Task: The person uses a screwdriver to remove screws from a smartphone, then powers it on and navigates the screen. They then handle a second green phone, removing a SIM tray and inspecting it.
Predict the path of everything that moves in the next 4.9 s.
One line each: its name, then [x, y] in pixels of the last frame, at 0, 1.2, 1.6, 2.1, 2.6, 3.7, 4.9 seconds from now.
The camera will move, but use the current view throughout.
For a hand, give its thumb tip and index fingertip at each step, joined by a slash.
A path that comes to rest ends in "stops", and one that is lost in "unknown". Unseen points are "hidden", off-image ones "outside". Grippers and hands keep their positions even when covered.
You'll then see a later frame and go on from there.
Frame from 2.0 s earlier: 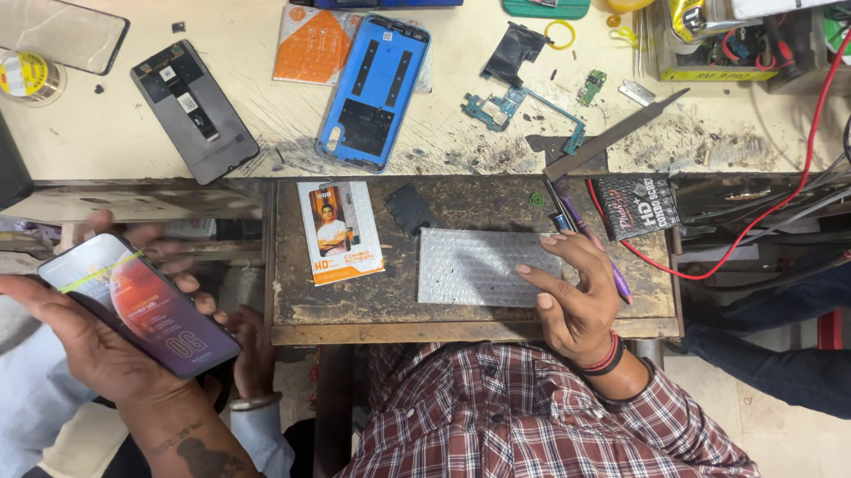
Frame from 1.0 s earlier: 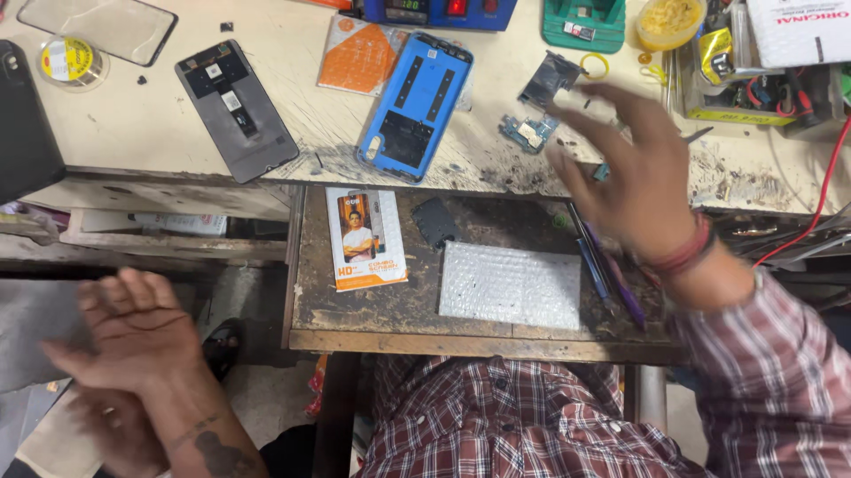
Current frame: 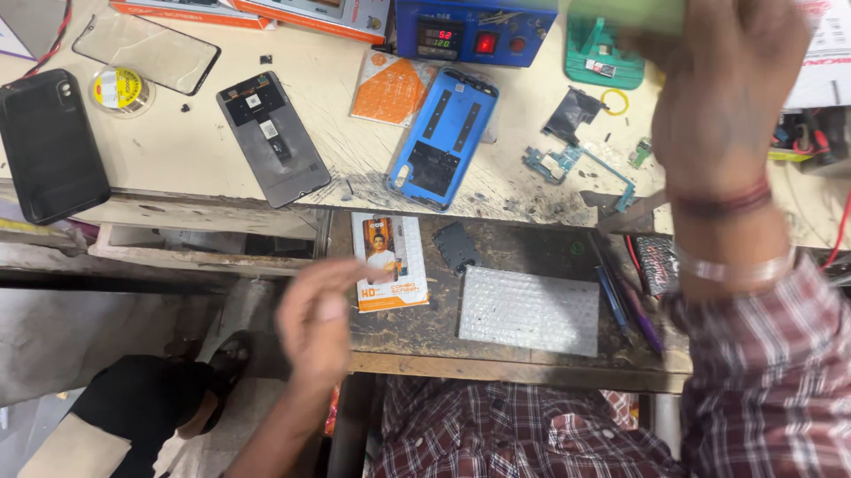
light green Vivo phone: [628, 13] [535, 273] [535, 285] [535, 310] [541, 320] [541, 334] [535, 320]
left hand: [336, 297]/[351, 259] [558, 299]/[559, 223] [546, 283]/[567, 240] [560, 283]/[566, 272] [571, 285]/[568, 287] [581, 310]/[561, 291] [560, 295]/[598, 292]
right hand: [706, 28]/[681, 12] [587, 318]/[573, 285] [593, 306]/[590, 280] [575, 295]/[603, 263] [579, 280]/[612, 265] [588, 298]/[619, 285] [580, 293]/[598, 266]

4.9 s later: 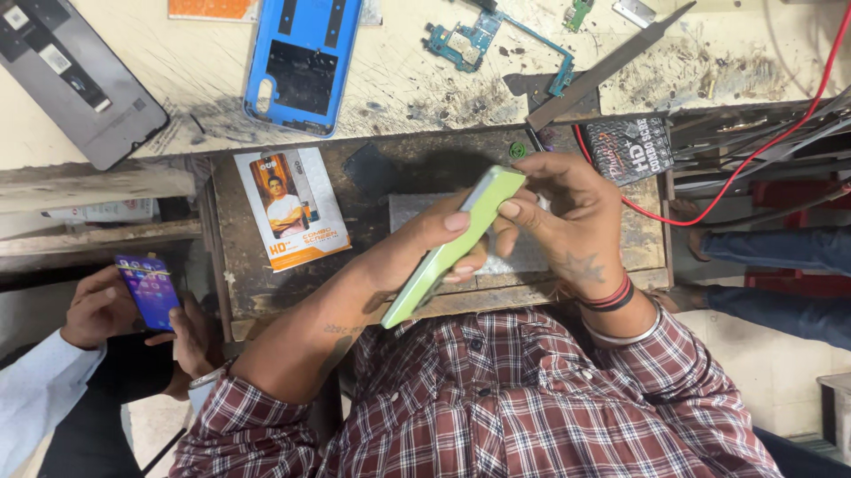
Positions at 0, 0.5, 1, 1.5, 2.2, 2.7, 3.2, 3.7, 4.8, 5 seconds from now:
light green Vivo phone: [452, 247] [485, 230] [487, 232] [488, 231] [485, 227] [480, 221] [478, 221] [478, 223] [488, 228] [489, 228]
small thin metal blade: [634, 12] [634, 12] [634, 12] [634, 12] [634, 12] [640, 7] [646, 1] outside [552, 134] [554, 138]
left hand: [463, 217]/[524, 201] [450, 192]/[523, 194] [444, 195]/[521, 191] [446, 202]/[520, 202] [435, 191]/[524, 181] [429, 182]/[518, 174] [425, 181]/[517, 168] [428, 179]/[518, 170] [440, 186]/[524, 189] [441, 186]/[523, 190]
right hand: [505, 204]/[523, 167] [536, 192]/[560, 166] [540, 191]/[553, 174] [535, 186]/[544, 169] [622, 88]/[633, 70] [639, 28]/[643, 28] [645, 18]/[640, 13] [687, 15]/outside [564, 159]/[573, 139] [559, 164]/[576, 143]

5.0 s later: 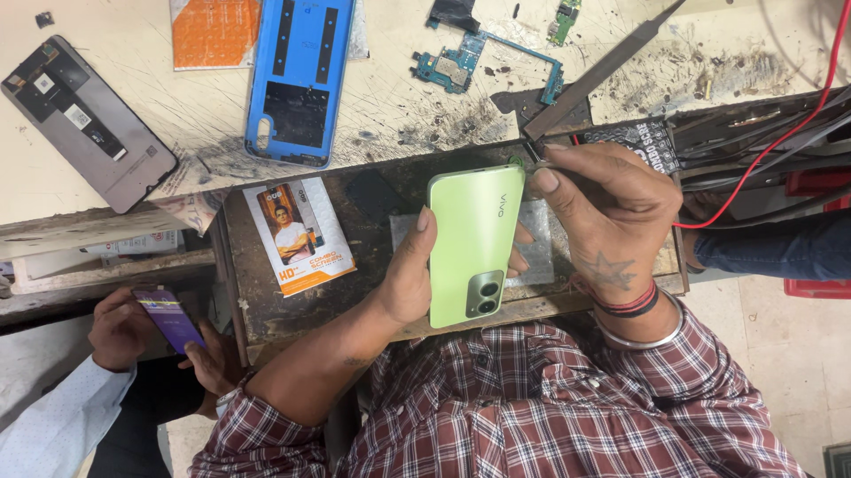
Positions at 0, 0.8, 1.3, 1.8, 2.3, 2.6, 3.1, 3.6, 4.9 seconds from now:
light green Vivo phone: [473, 246] [471, 247] [472, 249] [470, 252] [470, 254] [472, 257] [475, 259] [478, 259] [494, 264]
small thin metal blade: [533, 151] [527, 152] [534, 153] [531, 161] [525, 160] [526, 159] [531, 156] [533, 163] [558, 197]
left hand: [419, 208]/[508, 204] [418, 209]/[506, 203] [427, 204]/[505, 206] [426, 203]/[506, 206] [427, 205]/[506, 204] [430, 209]/[508, 204] [429, 216]/[507, 196] [431, 222]/[509, 198] [454, 254]/[528, 208]
right hand: [538, 177]/[552, 156] [536, 177]/[545, 160] [537, 178]/[535, 162] [543, 184]/[530, 164] [534, 180]/[536, 164] [536, 182]/[535, 160] [544, 183]/[538, 157] [542, 191]/[542, 170] [569, 217]/[570, 209]

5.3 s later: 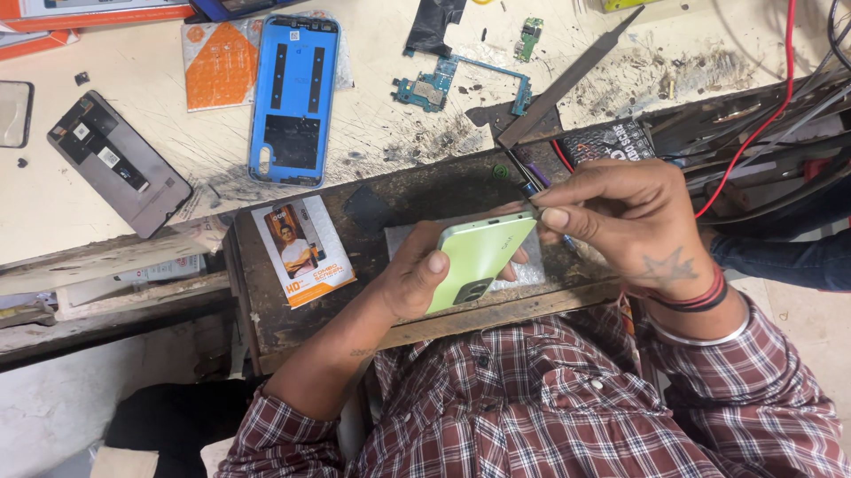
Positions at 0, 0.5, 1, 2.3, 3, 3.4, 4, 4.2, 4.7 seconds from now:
light green Vivo phone: [479, 259] [492, 246] [484, 237] [511, 224] [522, 225] [519, 224] [505, 234] [500, 237] [488, 245]
small thin metal blade: [532, 200] [546, 202] [534, 211] [517, 212] [529, 215] [525, 215] [540, 228] [542, 228] [522, 229]
left hand: [435, 257]/[514, 213] [457, 261]/[522, 206] [503, 250]/[494, 194] [506, 253]/[509, 223] [507, 251]/[514, 219] [500, 252]/[511, 218] [498, 255]/[508, 218] [505, 256]/[512, 222] [504, 261]/[514, 234]
right hand: [549, 217]/[543, 200] [565, 217]/[553, 197] [553, 219]/[544, 209] [531, 231]/[526, 212] [536, 228]/[537, 215] [531, 224]/[538, 215] [528, 238]/[524, 229] [528, 240]/[526, 230] [521, 245]/[529, 236]

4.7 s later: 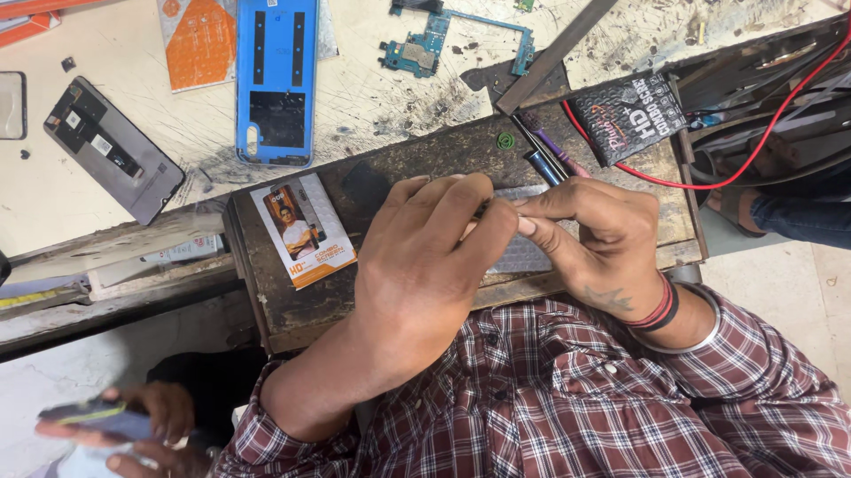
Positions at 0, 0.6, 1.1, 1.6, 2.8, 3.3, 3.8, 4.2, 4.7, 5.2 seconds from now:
light green Vivo phone: [476, 223] [486, 222] [491, 222] hidden hidden [460, 213] [473, 198] [565, 150] [530, 175] [518, 199]
left hand: [494, 239]/[502, 210] [499, 233]/[473, 218] [502, 216]/[481, 212] [538, 218]/[515, 204] [581, 191]/[561, 151] [582, 192]/[568, 163] [601, 190]/[577, 153] [564, 212]/[529, 157] [327, 245]/[307, 222] [458, 217]/[544, 177]
right hand: [518, 220]/[526, 210] [515, 224]/[518, 215] [519, 224]/[521, 210] [550, 217]/[552, 205] [567, 209]/[572, 180] [567, 188]/[587, 183] [579, 177]/[593, 170] [560, 188]/[568, 166] [564, 183]/[559, 167] [550, 195]/[548, 191]

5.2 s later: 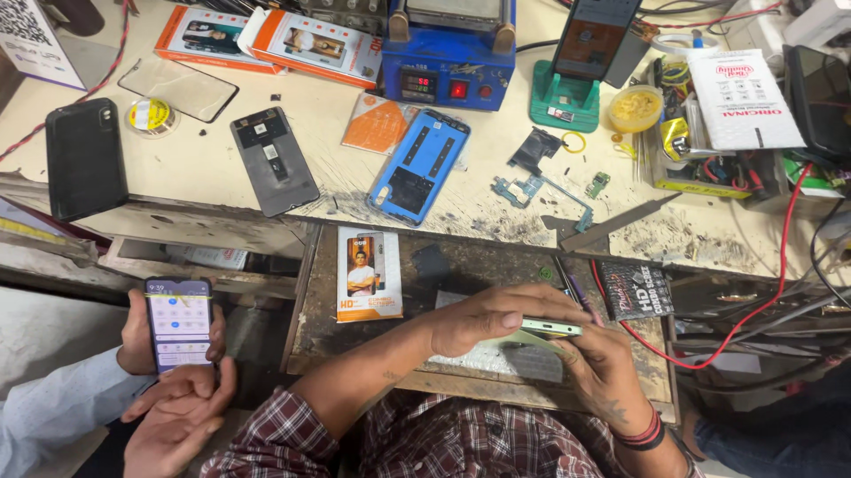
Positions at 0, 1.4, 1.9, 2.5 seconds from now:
light green Vivo phone: [539, 332] [538, 326] [566, 329] [567, 327]
left hand: [517, 321]/[574, 320] [534, 337]/[568, 322] [565, 346]/[592, 322] [558, 340]/[586, 316]
right hand: [553, 342]/[552, 338] [599, 342]/[605, 320] [556, 358]/[577, 336] [543, 349]/[563, 337]

